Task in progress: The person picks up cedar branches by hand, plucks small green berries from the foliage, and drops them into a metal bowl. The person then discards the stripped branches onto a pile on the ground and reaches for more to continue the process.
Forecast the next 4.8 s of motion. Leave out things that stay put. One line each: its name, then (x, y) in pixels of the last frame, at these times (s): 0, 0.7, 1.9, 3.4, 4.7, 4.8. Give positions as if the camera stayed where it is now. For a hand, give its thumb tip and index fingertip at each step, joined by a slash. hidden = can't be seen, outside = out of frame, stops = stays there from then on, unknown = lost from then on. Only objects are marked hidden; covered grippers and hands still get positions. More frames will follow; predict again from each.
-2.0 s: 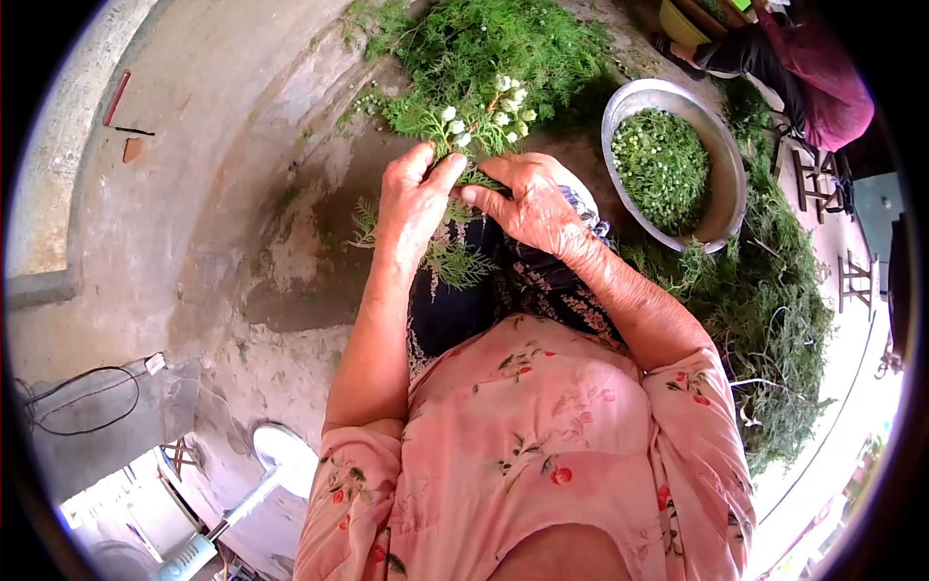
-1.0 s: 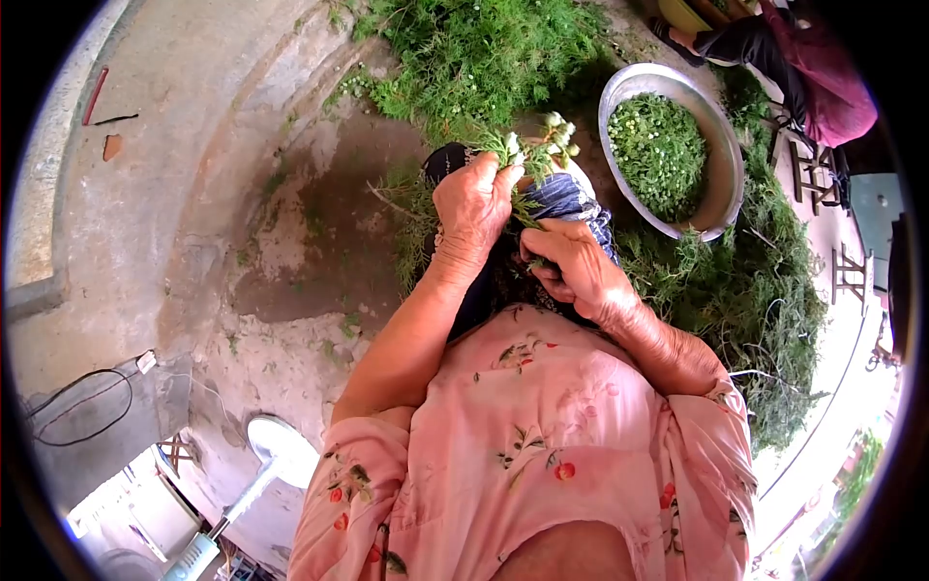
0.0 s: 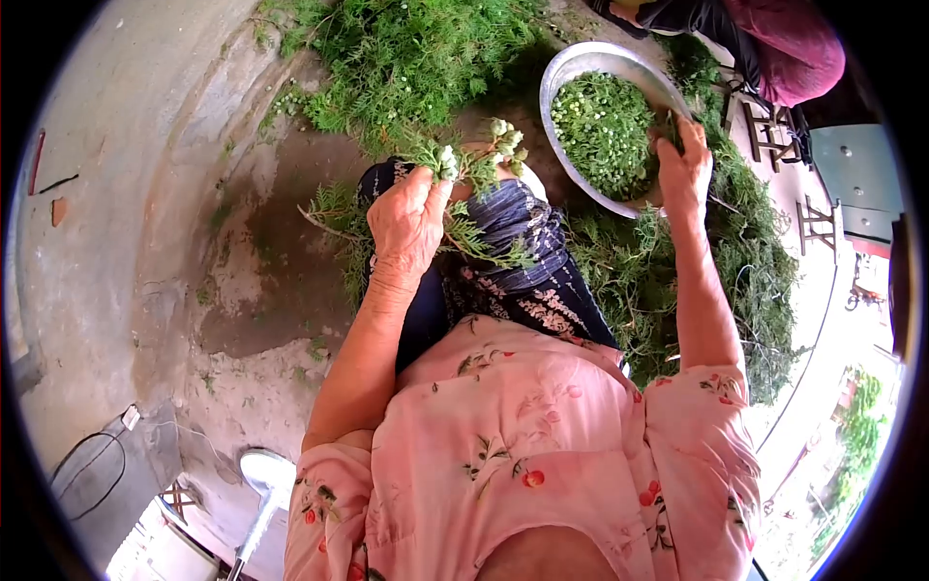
cedar branch with pale green berries: (462, 189) (442, 186) (433, 187) (467, 195) outside outside
left hand: (449, 183)/(428, 193) (441, 184)/(429, 185) (423, 188)/(421, 191) (462, 173)/(455, 164) outside outside
right hand: (661, 133)/(666, 115) (455, 187)/(456, 127) (494, 116)/(481, 115) (505, 136)/(496, 133) outside outside

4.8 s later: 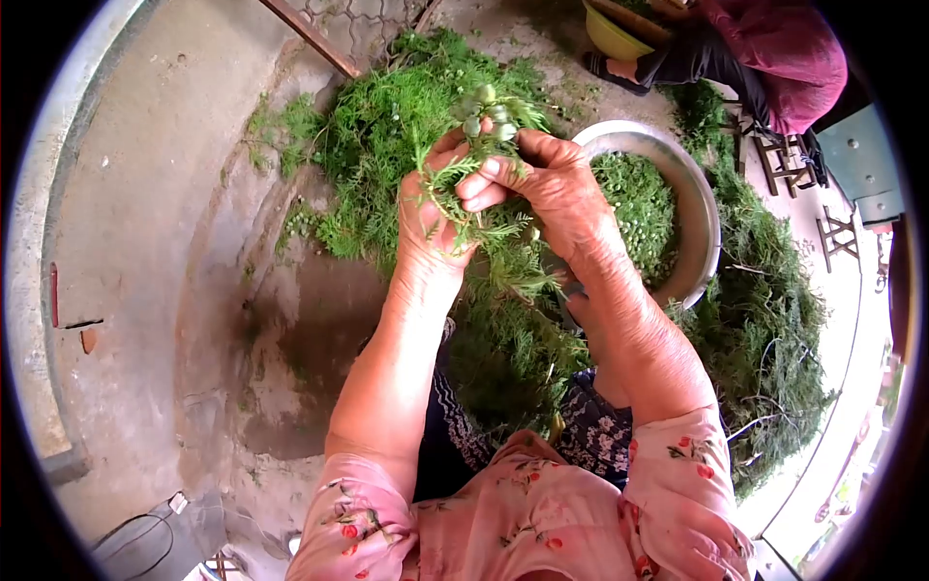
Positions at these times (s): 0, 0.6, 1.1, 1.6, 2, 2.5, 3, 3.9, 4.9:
cedar branch with pale green berries: (476, 174) (477, 154) (501, 155) (493, 164) (493, 165) (486, 165) stops
left hand: (456, 145)/(480, 127) (446, 135)/(480, 131) (482, 135)/(485, 133) (498, 148)/(495, 139) (500, 150)/(499, 142) (489, 146)/(489, 139) (502, 168)/(504, 153) (492, 143)/(490, 134) (484, 139)/(478, 132)
right hand: (486, 160)/(476, 151) (515, 141)/(501, 128) (522, 120)/(516, 122) (513, 127)/(506, 127) (525, 126)/(514, 126) (550, 112)/(545, 114) (493, 158)/(507, 152) (513, 133)/(507, 130) (499, 144)/(503, 144)

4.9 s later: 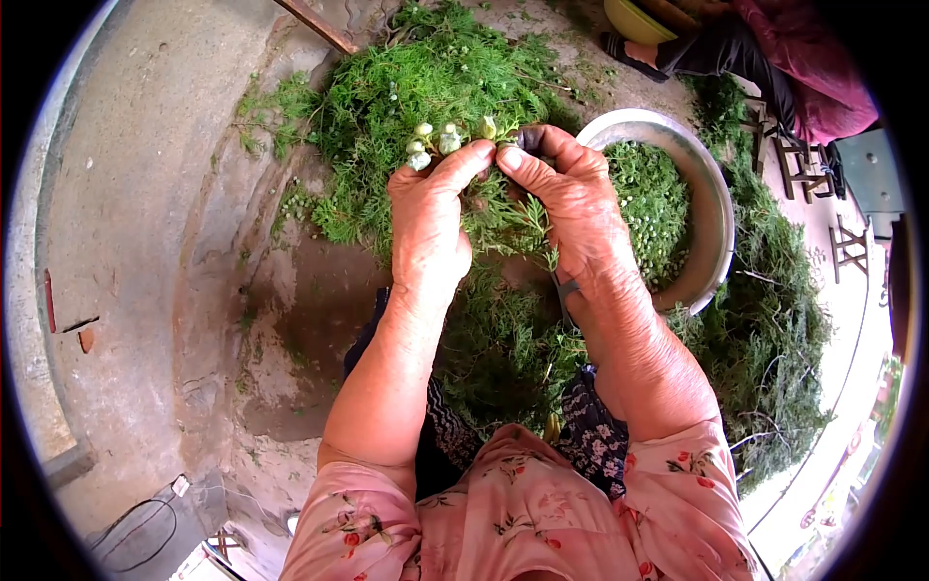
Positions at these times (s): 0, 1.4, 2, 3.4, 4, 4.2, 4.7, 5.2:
cedar branch with pale green berries: (483, 186) (481, 186) (458, 201) (426, 202) (428, 201) (438, 190) (479, 216) (395, 127)
left hand: (483, 145)/(475, 136) (474, 143)/(475, 154) (421, 133)/(427, 152) (371, 140)/(404, 140) (382, 130)/(405, 142) (409, 127)/(418, 137) (451, 134)/(452, 130) (376, 126)/(393, 127)
right hand: (500, 153)/(505, 151) (589, 127)/(583, 122) (660, 136)/(656, 122) (518, 186)/(514, 171) (560, 155)/(558, 155) (655, 148)/(632, 144) (516, 166)/(519, 168) (393, 199)/(407, 188)

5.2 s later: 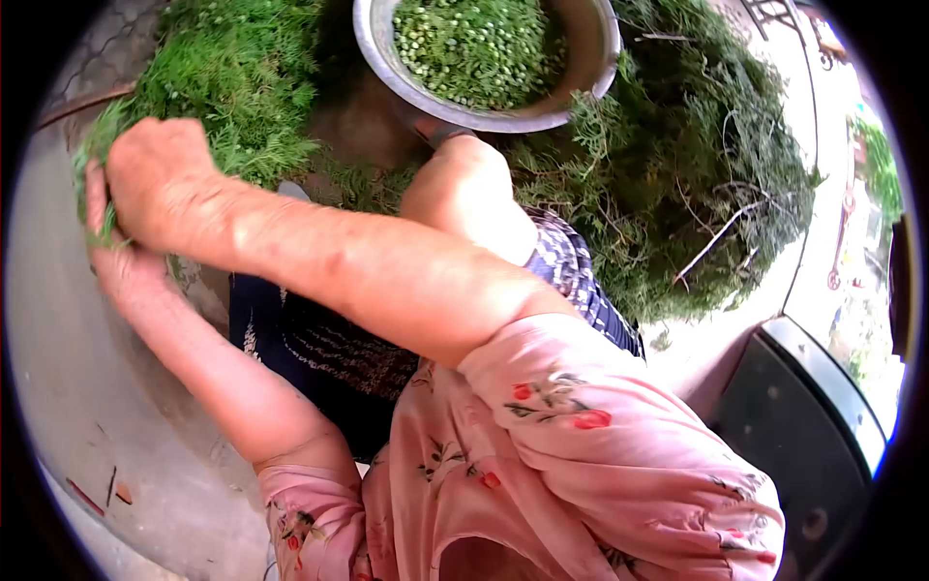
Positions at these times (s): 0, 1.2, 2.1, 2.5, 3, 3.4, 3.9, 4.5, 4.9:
cedar branch with pale green berries: (105, 160) (96, 217) (76, 259) (72, 267) (86, 290) (74, 305) (86, 287) (77, 296) (85, 301)
left hand: (98, 172)/(120, 151) (104, 196)/(106, 187) (119, 201)/(120, 188) (149, 182)/(149, 169) (138, 176)/(142, 165) (114, 187)/(120, 176) (133, 166)/(142, 158) (129, 172)/(137, 166) (147, 167)/(153, 159)
right hand: (131, 215)/(140, 193) (135, 207)/(147, 190) (164, 166)/(162, 163) (129, 210)/(123, 139) (128, 170)/(138, 157) (126, 133)/(130, 135) (117, 135)/(132, 141) (119, 100)/(132, 115) (105, 155)/(123, 159)

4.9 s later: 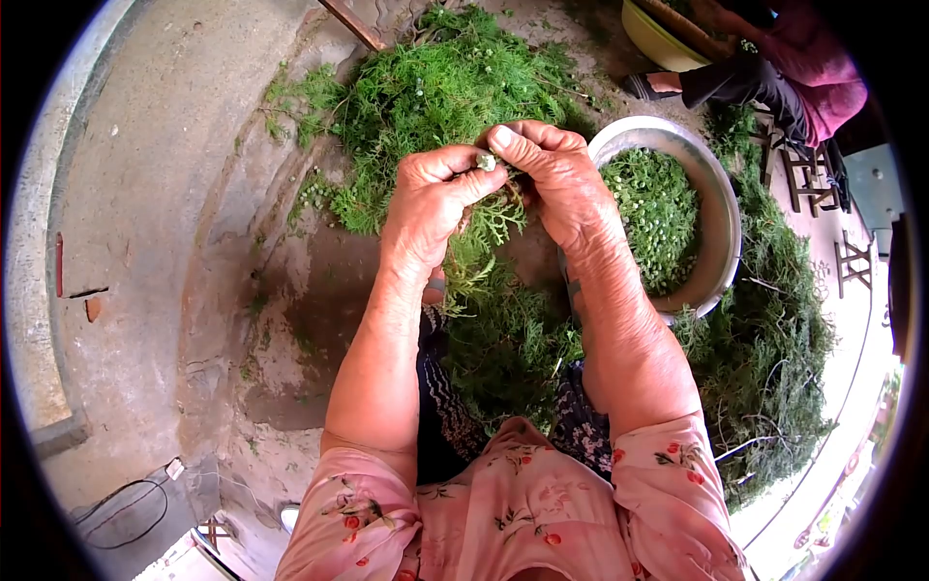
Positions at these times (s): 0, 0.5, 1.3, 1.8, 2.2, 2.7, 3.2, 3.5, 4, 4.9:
cedar branch with pale green berries: (483, 215) (490, 212) (478, 197) (454, 196) (480, 189) (538, 214) (501, 311) (499, 303) stops
left hand: (499, 169)/(500, 167) (501, 162)/(504, 167) (450, 131)/(458, 134) (376, 136)/(378, 129) (394, 129)/(414, 129) (357, 123)/(378, 119) (329, 135)/(344, 132) (353, 136)/(366, 135) (593, 232)/(588, 227) (494, 129)/(492, 121)
right hand: (495, 129)/(487, 143) (550, 107)/(536, 116) (620, 131)/(606, 129) (699, 140)/(688, 140) (489, 221)/(503, 173) (522, 191)/(529, 195) (495, 316)/(497, 296) (484, 299)/(484, 280) (511, 278)/(498, 262) (452, 120)/(461, 97)

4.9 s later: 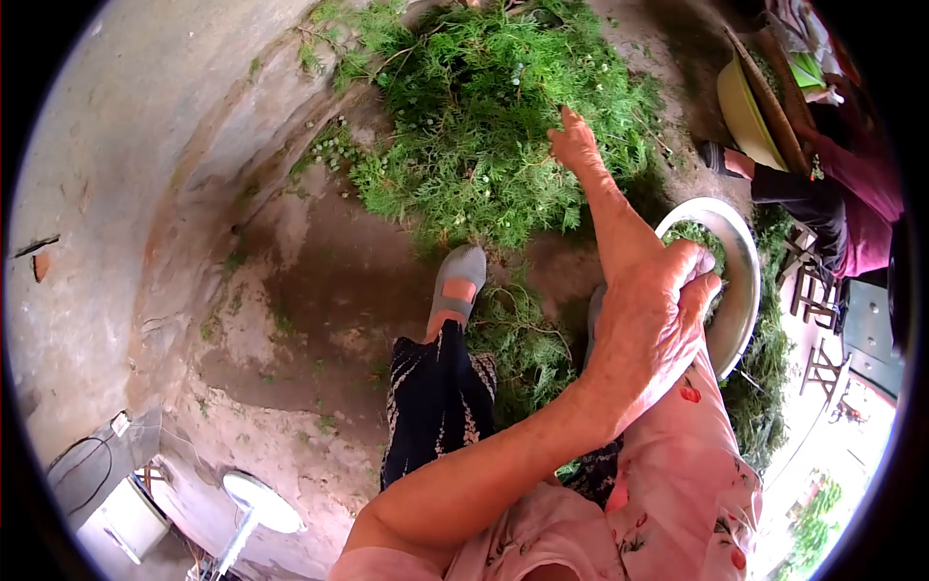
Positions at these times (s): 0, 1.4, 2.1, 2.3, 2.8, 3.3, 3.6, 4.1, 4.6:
leafy green cedar branch: (559, 102) (672, 149) (647, 178) (643, 188) (692, 231) (664, 266) (678, 242) (606, 260) (595, 318)
left hand: (708, 281)/(703, 261) (604, 238)/(594, 226) (669, 275)/(657, 275) (674, 283)/(649, 245) (670, 314)/(660, 291) (660, 220)/(659, 229) (672, 238)/(650, 214) (613, 204)/(628, 224) (551, 205)/(574, 229)
right hand: (544, 131)/(561, 107) (707, 216)/(699, 228) (644, 292)/(634, 266) (671, 287)/(659, 259) (750, 282)/(766, 257) (704, 317)/(701, 279) (698, 295)/(684, 293) (642, 333)/(613, 331) (617, 389)/(597, 412)

